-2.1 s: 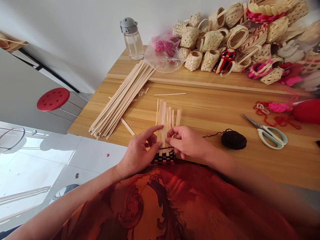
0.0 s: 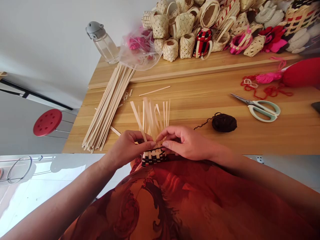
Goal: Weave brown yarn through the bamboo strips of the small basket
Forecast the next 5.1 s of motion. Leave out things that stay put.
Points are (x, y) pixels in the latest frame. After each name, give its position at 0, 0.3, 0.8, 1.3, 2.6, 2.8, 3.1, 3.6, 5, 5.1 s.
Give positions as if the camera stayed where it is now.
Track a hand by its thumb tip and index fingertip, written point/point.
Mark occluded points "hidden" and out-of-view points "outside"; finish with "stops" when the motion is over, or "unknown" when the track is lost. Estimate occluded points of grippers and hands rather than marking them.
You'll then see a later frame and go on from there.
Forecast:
dark brown yarn strand: (161, 147) (161, 150) (159, 153) (160, 150) (159, 149) (158, 150) (160, 150) (158, 151) (170, 141) (176, 133)
left hand: (157, 144)/(155, 146) (153, 145)/(150, 147) (156, 148)/(153, 148) (156, 145)/(153, 147) (151, 142)/(155, 142) (151, 143)/(155, 137) (153, 144)/(157, 136) (151, 144)/(153, 147) (153, 147)/(158, 145) (152, 146)/(159, 146)
right hand: (164, 143)/(160, 145) (167, 154)/(162, 154) (158, 153)/(162, 154) (162, 147)/(168, 150) (161, 151)/(158, 143) (155, 148)/(161, 151) (160, 146)/(167, 150) (155, 149)/(164, 150) (178, 139)/(177, 140) (185, 129)/(184, 133)

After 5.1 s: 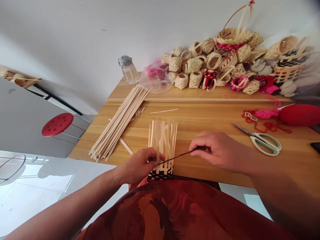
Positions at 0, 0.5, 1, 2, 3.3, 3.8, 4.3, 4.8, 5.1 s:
small unfinished bamboo basket: (162, 157) (169, 161) (169, 158) (166, 158) (167, 158) (167, 159) (164, 157) stops
dark brown yarn strand: (184, 154) (170, 128) (181, 124) (189, 178) (188, 178) (182, 162) (173, 156) (178, 157) (172, 157)
left hand: (160, 164)/(166, 164) (163, 167)/(172, 168) (173, 172)/(166, 169) (168, 162)/(166, 165) (163, 177)/(166, 171) (163, 176)/(168, 166) (160, 178)/(166, 165) (160, 176)/(163, 160) (162, 180)/(163, 166)
right hand: (192, 152)/(191, 155) (171, 119)/(172, 120) (187, 117)/(187, 118) (210, 177)/(203, 188) (202, 174)/(203, 184) (192, 165)/(185, 164) (175, 159)/(171, 153) (180, 160)/(178, 155) (163, 160)/(169, 160)

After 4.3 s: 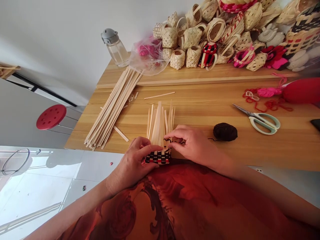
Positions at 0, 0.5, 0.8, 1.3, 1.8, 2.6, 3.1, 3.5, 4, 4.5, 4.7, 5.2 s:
dark brown yarn strand: (167, 140) (173, 141) (167, 141) (204, 140) (204, 140) (204, 140) (204, 140) (204, 140) (204, 140) (204, 140) (204, 140) (167, 154)
left hand: (156, 161)/(161, 149) (155, 160)/(157, 144) (158, 164)/(158, 150) (147, 141)/(150, 131) (156, 151)/(149, 144) (153, 151)/(152, 151) (156, 152)/(150, 154) (156, 149)/(150, 148) (158, 155)/(153, 155) (159, 154)/(154, 155) (159, 154)/(156, 155) (159, 150)/(158, 155)
right hand: (170, 143)/(165, 137) (175, 144)/(173, 139) (158, 145)/(164, 144) (154, 151)/(162, 152) (152, 153)/(163, 154) (158, 151)/(165, 155) (156, 157)/(161, 156) (151, 155)/(158, 153) (154, 153)/(162, 154) (157, 153)/(164, 155) (158, 147)/(164, 153) (166, 154)/(172, 155)

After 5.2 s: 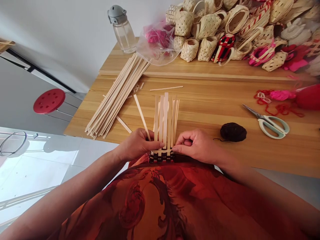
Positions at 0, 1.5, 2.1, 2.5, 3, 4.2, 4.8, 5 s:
small unfinished bamboo basket: (163, 139) (172, 138) (168, 138) (168, 138) (167, 138) (169, 137) stops
dark brown yarn strand: (173, 150) (173, 145) (176, 143) (176, 144) stops
left hand: (166, 145)/(164, 150) (166, 132)/(168, 115) (167, 133)/(166, 131) (171, 144)/(163, 138) (167, 147)/(161, 139) (161, 133)/(162, 134) (159, 132)/(166, 133) (159, 132)/(167, 133)
right hand: (172, 149)/(178, 151) (173, 147)/(179, 140) (179, 144)/(179, 136) (179, 145)/(181, 137) (177, 151)/(173, 147) (182, 147)/(172, 146) (182, 148)/(175, 148) (183, 148)/(176, 148)

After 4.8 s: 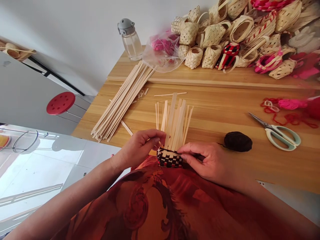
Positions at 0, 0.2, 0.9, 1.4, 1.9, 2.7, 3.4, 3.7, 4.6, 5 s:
small unfinished bamboo basket: (172, 142) (172, 142) (171, 144) (172, 144) (172, 144) (172, 143) (173, 143) (173, 144) (183, 148) (180, 147)
dark brown yarn strand: (179, 153) (179, 153) (178, 148) (179, 149) (180, 149) (183, 153) (183, 156) (183, 154) (201, 109) (204, 113)
left hand: (161, 139)/(167, 140) (161, 139)/(169, 140) (163, 139)/(171, 140) (164, 139)/(170, 141) (168, 143)/(167, 144) (170, 142)/(167, 140) (166, 142)/(171, 133) (165, 140)/(172, 135) (180, 146)/(182, 147) (175, 142)/(178, 142)
right hand: (184, 156)/(177, 155) (185, 156)/(177, 155) (188, 149)/(185, 150) (189, 149)/(186, 152) (188, 149)/(186, 151) (188, 155)/(185, 157) (188, 159)/(185, 161) (189, 156)/(186, 158) (208, 93)/(209, 96) (214, 102)/(214, 105)

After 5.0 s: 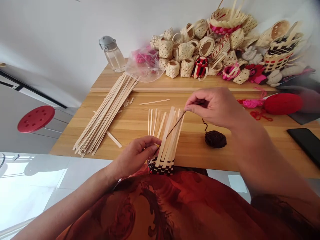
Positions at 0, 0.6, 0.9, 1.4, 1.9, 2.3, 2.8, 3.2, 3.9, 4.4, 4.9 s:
dark brown yarn strand: (180, 118) (184, 128) (180, 117) (178, 113) (177, 113) (183, 124) (173, 113) (176, 116) (175, 116) (175, 114) (186, 152)
left hand: (159, 146)/(162, 147) (163, 151)/(153, 160) (164, 153)/(154, 162) (162, 153)/(153, 161) (162, 153)/(153, 160) (161, 152)/(154, 153) (161, 150)/(158, 152) (160, 146)/(160, 151) (169, 157)/(156, 159) (167, 156)/(156, 160) (158, 148)/(156, 145)
right hand: (186, 108)/(187, 110) (191, 122)/(191, 124) (188, 106)/(187, 109) (183, 106)/(183, 108) (183, 104)/(182, 107) (190, 116)/(191, 118) (170, 106)/(175, 108) (177, 107)/(180, 109) (176, 110)/(179, 111) (177, 104)/(182, 105) (203, 152)/(194, 153)

